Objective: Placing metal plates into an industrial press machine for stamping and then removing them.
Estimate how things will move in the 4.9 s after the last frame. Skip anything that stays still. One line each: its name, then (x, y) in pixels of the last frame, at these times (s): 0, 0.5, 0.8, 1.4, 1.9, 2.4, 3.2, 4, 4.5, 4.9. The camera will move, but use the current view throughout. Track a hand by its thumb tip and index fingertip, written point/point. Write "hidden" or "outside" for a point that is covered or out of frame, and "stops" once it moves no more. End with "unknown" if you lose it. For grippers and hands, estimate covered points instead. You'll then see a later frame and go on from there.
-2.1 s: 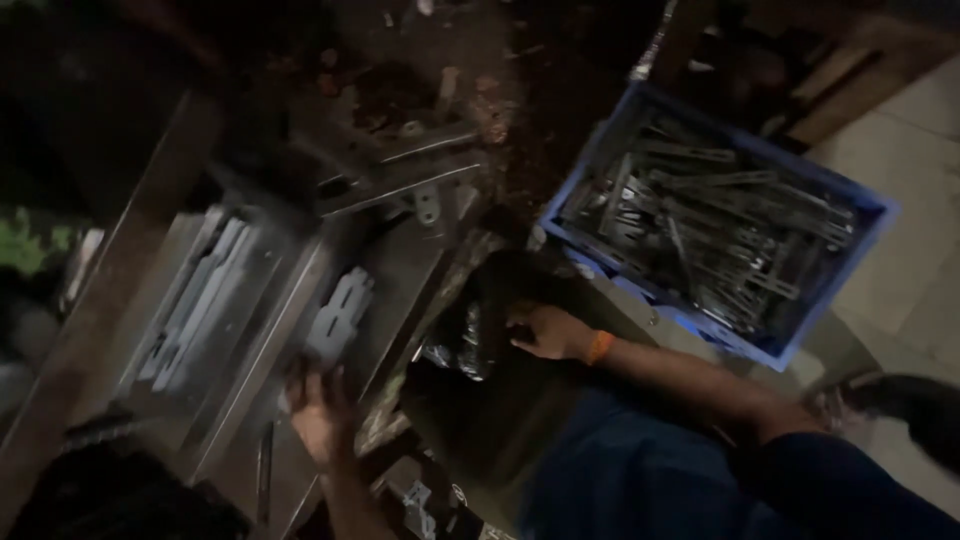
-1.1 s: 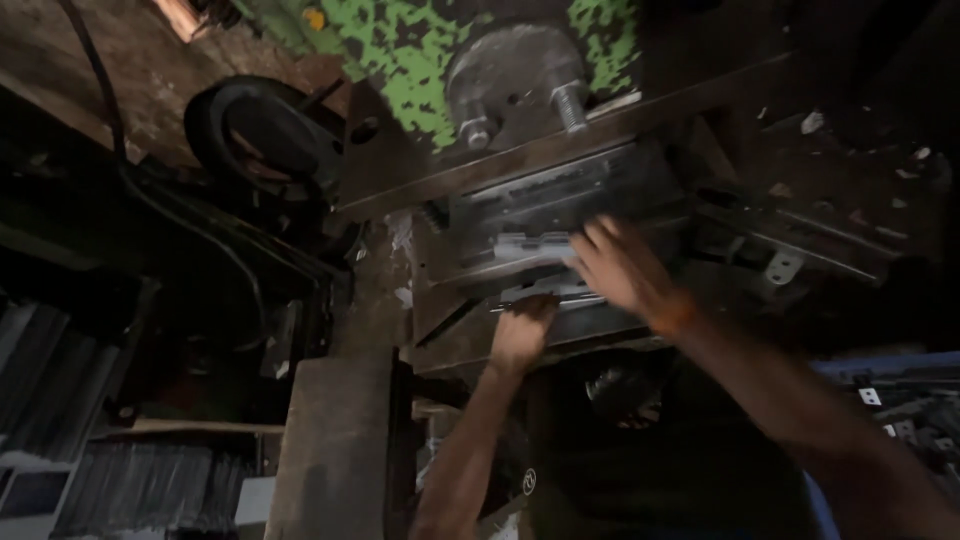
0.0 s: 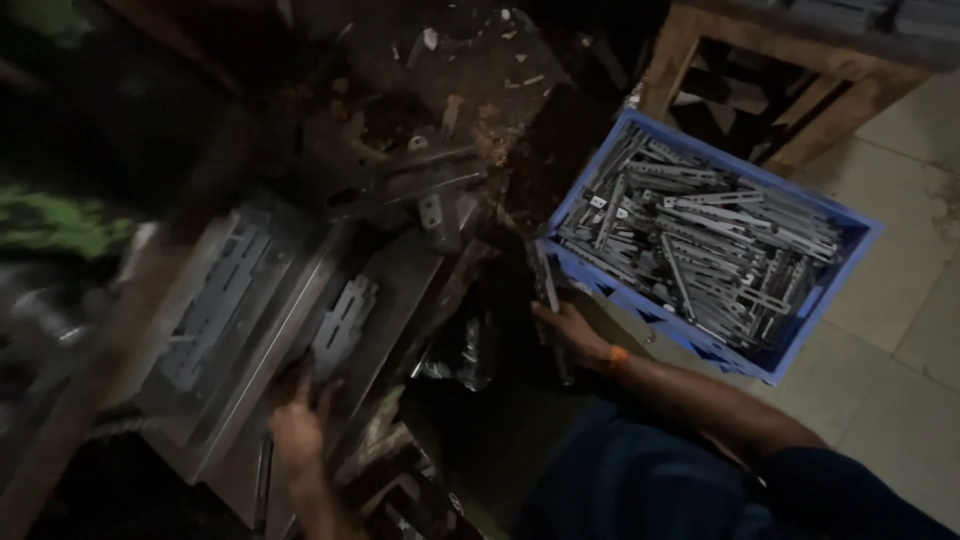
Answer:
slotted metal plate: (552, 312) (424, 288) (441, 284) (472, 277) (524, 294) (455, 318) (285, 379) (507, 319) (415, 305) (290, 355)
slotted metal plate: (214, 300) (214, 300) (214, 300) (497, 259) (544, 285) (468, 307) (288, 361) (524, 313) (429, 288) (304, 341)
slotted metal plate: (336, 333) (316, 357) (317, 360) (195, 307) (203, 286) (228, 307) (269, 342) (520, 312) (433, 285) (310, 334)
slotted metal plate: hidden hidden hidden (251, 386) (251, 386) (252, 401) (253, 422) (157, 354) stops
left hand: (312, 403)/(304, 378) (320, 403)/(308, 386) (318, 391)/(319, 399) (198, 343)/(180, 323) (328, 356)/(302, 341) (324, 266)/(323, 261) (285, 412)/(276, 397) (302, 377)/(284, 376) (311, 386)/(285, 385) (311, 383)/(292, 379)
right hand: (535, 308)/(539, 321) (419, 301)/(425, 284) (242, 355)/(194, 349) (472, 284)/(474, 283) (515, 285)/(510, 282) (441, 259)/(428, 245) (283, 370)/(257, 351) (514, 336)/(495, 318) (400, 322)/(396, 295) (289, 359)/(258, 337)

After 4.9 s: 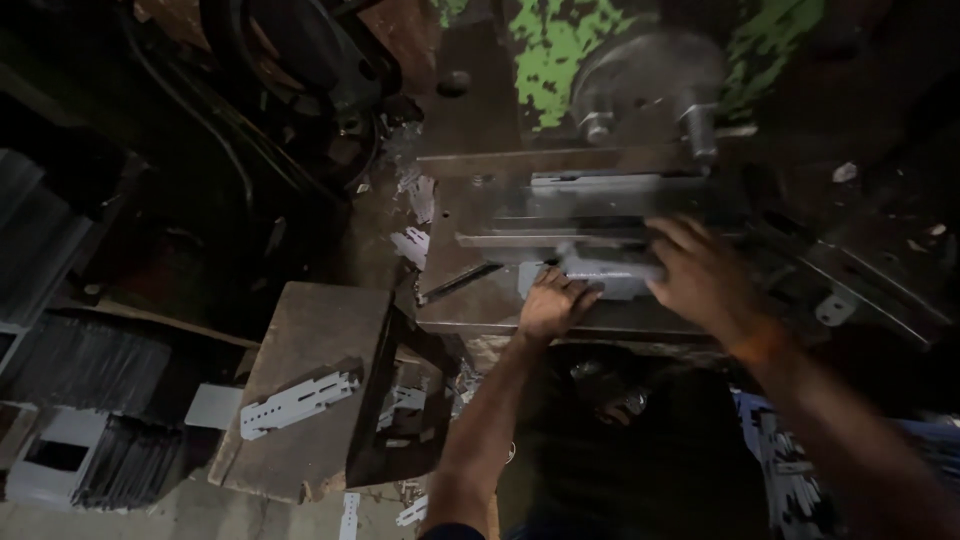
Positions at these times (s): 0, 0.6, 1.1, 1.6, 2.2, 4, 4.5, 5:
slotted metal plate: (622, 270) (661, 364) outside hidden hidden hidden hidden hidden
slotted metal plate: (622, 270) (661, 364) outside hidden hidden hidden hidden hidden
slotted metal plate: (622, 270) (640, 370) outside hidden hidden hidden hidden hidden
slotted metal plate: (603, 185) (682, 352) outside hidden hidden hidden hidden hidden
slotted metal plate: (600, 282) (600, 282) (600, 282) (600, 282) (526, 282) (573, 170) (573, 170) (588, 254)
left hand: (597, 296)/(587, 278) (572, 298)/(563, 286) (567, 300)/(550, 287) (561, 304)/(552, 285) (485, 285)/(481, 276) unknown
right hand: (650, 278)/(659, 245) (686, 376)/(701, 353) (806, 525)/(804, 532) (735, 514)/(749, 524) (712, 434)/(735, 425) (680, 407)/(681, 394) (670, 230)/(684, 206) (647, 261)/(663, 239)

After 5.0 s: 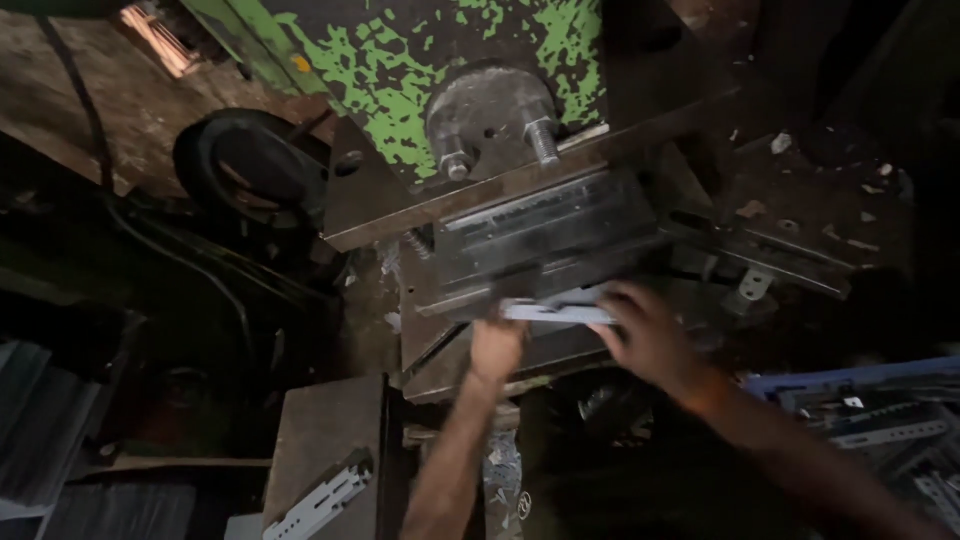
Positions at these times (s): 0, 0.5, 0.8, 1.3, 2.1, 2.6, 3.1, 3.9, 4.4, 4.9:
slotted metal plate: (567, 314) (734, 462) (743, 451) (701, 355) (565, 308) (707, 423) (712, 399) (538, 252) (692, 314) (708, 459)
slotted metal plate: (552, 301) (525, 235) (536, 234) (547, 257) (565, 294) (725, 430) (739, 403) (533, 252) (718, 314) (712, 455)
slotted metal plate: hidden (565, 318) (565, 318) (562, 305) (533, 309) (522, 220) (530, 210) (530, 210) (739, 310) (719, 453)
slotted metal plate: hidden hidden hidden hidden hidden (563, 297) (563, 297) (545, 297) (513, 202) (538, 235)
left hand: (524, 324)/(530, 295) (548, 275)/(543, 252) (535, 348)/(523, 335) (528, 339)/(533, 313) (523, 318)/(529, 301) (542, 251)/(536, 224) (545, 317)/(531, 295) (544, 322)/(552, 300) (497, 246)/(499, 226) (558, 320)/(557, 305)
right hand: (598, 325)/(608, 301) (735, 433)/(730, 442) (735, 432)/(733, 450) (726, 373)/(748, 362) (586, 310)/(578, 281) (705, 436)/(709, 400) (722, 389)/(716, 385) (548, 256)/(540, 235) (673, 350)/(675, 334) (717, 487)/(715, 463)

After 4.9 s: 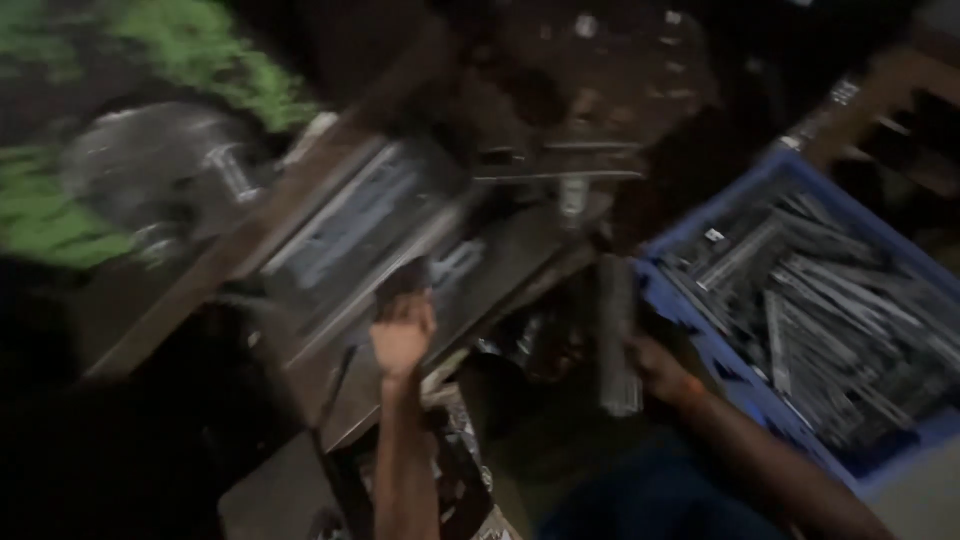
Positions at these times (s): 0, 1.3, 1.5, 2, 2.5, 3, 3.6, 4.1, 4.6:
slotted metal plate: (618, 333) (347, 274) (411, 341) (790, 287) (728, 245) hidden hidden hidden hidden
slotted metal plate: (618, 333) (347, 274) (411, 341) (790, 287) (728, 245) hidden hidden hidden hidden
slotted metal plate: (621, 333) (359, 264) (421, 334) (789, 288) (725, 248) hidden hidden hidden hidden
slotted metal plate: (353, 222) (353, 219) (411, 311) (789, 289) (728, 254) hidden hidden hidden hidden
slotted metal plate: (442, 278) (442, 278) (442, 278) (442, 278) (442, 278) (442, 278) (442, 278) (373, 260) (358, 212)
left hand: (421, 301)/(413, 286) (409, 302)/(399, 294) (420, 310)/(409, 300) (427, 319)/(421, 312) (421, 311)/(425, 318) (428, 305)/(420, 298) (435, 331)/(424, 321) (362, 309)/(357, 284) (391, 262)/(371, 241)
right hand: (630, 365)/(621, 346) (388, 266)/(362, 248) (446, 319)/(423, 294) (769, 287)/(772, 292) (722, 237)/(723, 239) (723, 310)/(737, 330) (686, 321)/(698, 312) (581, 336)/(580, 314) (587, 345)/(586, 323)

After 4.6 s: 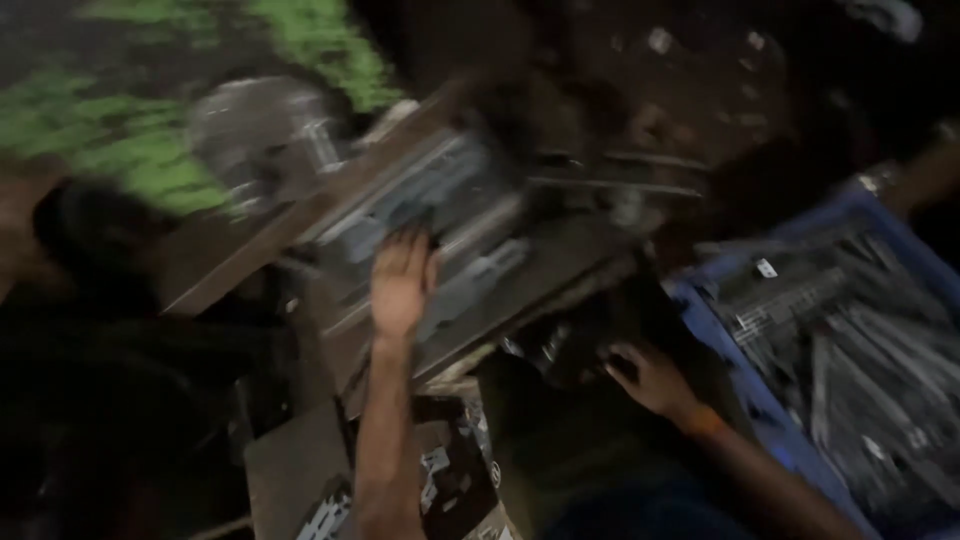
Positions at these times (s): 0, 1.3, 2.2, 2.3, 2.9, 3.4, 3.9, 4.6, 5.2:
slotted metal plate: (413, 202) (383, 194) (658, 303) (654, 290) (485, 254) (396, 252) (616, 313) (621, 247) (398, 229)
slotted metal plate: (473, 285) (460, 278) (391, 172) (391, 172) (391, 172) (418, 224) (638, 314) (650, 236) (428, 216)
slotted metal plate: hidden hidden (450, 241) (450, 241) (432, 250) (399, 277) (371, 178) stops
slotted metal plate: hidden hidden hidden hidden hidden hidden (436, 263) (455, 243) (434, 252)
left hand: (434, 255)/(419, 232) (455, 306)/(458, 287) (458, 264)/(434, 241) (451, 268)/(422, 236) (423, 284)/(426, 270) (414, 287)/(415, 269) (406, 218)/(387, 190) (426, 273)/(426, 264) (435, 284)/(434, 287)
right hand: (610, 370)/(613, 347) (404, 241)/(398, 191) (647, 297)/(647, 295) (639, 291)/(643, 286) (513, 248)/(503, 223) (431, 235)/(414, 213) (627, 300)/(616, 296) (608, 280)/(632, 288) (428, 221)/(412, 202)

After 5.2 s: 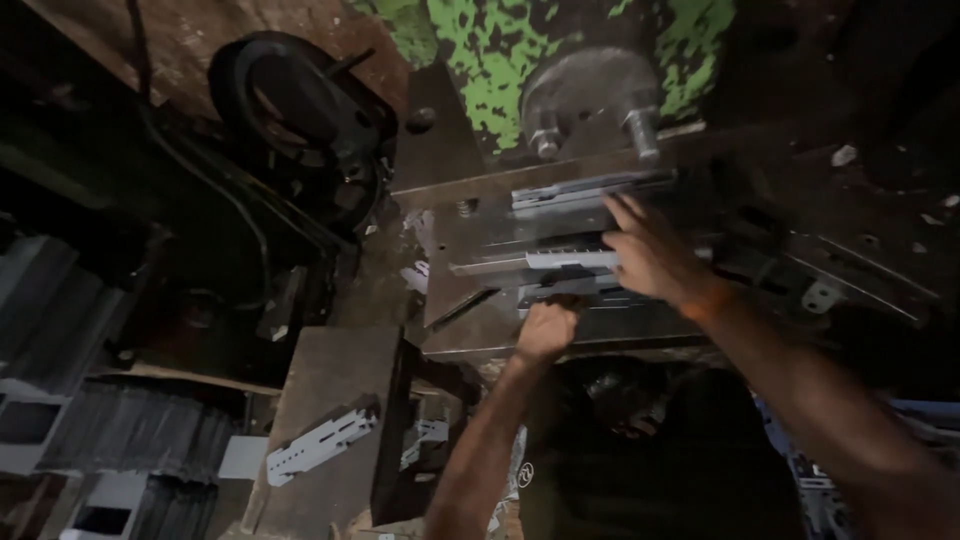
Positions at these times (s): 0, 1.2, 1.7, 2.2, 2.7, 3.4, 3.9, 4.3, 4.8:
slotted metal plate: (585, 260) (720, 471) (720, 396) (581, 294) (654, 394) outside hidden hidden hidden
slotted metal plate: (585, 260) (688, 473) (668, 392) (569, 298) (628, 405) outside hidden hidden hidden
slotted metal plate: (582, 195) (736, 484) (730, 396) (582, 293) (660, 392) outside hidden hidden hidden
slotted metal plate: (582, 294) (580, 217) (580, 217) (580, 217) (634, 355) outside hidden hidden hidden
slotted metal plate: hidden (587, 319) (587, 319) (587, 319) (587, 319) (587, 319) (587, 319) (543, 342) (595, 215)
left hand: (571, 323)/(568, 326) (614, 331)/(607, 320) (572, 331)/(559, 328) (590, 332)/(583, 319) (568, 337)/(566, 325) (577, 346)/(575, 338) (579, 351)/(571, 330) (505, 348)/(494, 347) (574, 248)/(576, 215)
right hand: (617, 265)/(611, 241) (701, 516)/(718, 486) (722, 417)/(754, 390) (615, 296)/(615, 279) (701, 398)/(707, 365) outside outside (724, 481)/(734, 460) (695, 458)/(699, 437)

